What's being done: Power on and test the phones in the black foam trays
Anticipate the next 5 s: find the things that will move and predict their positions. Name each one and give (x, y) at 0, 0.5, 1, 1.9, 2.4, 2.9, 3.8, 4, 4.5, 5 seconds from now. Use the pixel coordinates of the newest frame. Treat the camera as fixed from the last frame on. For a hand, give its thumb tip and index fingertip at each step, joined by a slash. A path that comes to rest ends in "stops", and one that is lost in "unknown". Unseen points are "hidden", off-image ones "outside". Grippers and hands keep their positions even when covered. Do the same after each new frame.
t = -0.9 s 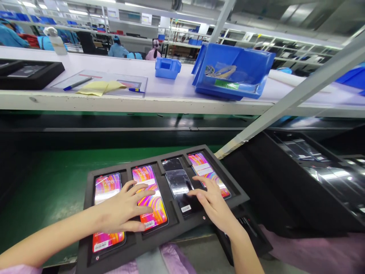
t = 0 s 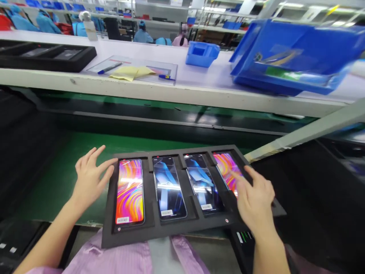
left hand: (114, 170)/(118, 163) (116, 214)/(109, 181) (119, 206)/(109, 180) unknown
right hand: (237, 185)/(227, 175) (181, 213)/(167, 204) (175, 214)/(162, 205) (256, 206)/(240, 196) (265, 212)/(245, 200) (183, 213)/(168, 206) (212, 209)/(196, 199) (233, 205)/(218, 197) (267, 203)/(254, 194) (179, 214)/(165, 207)

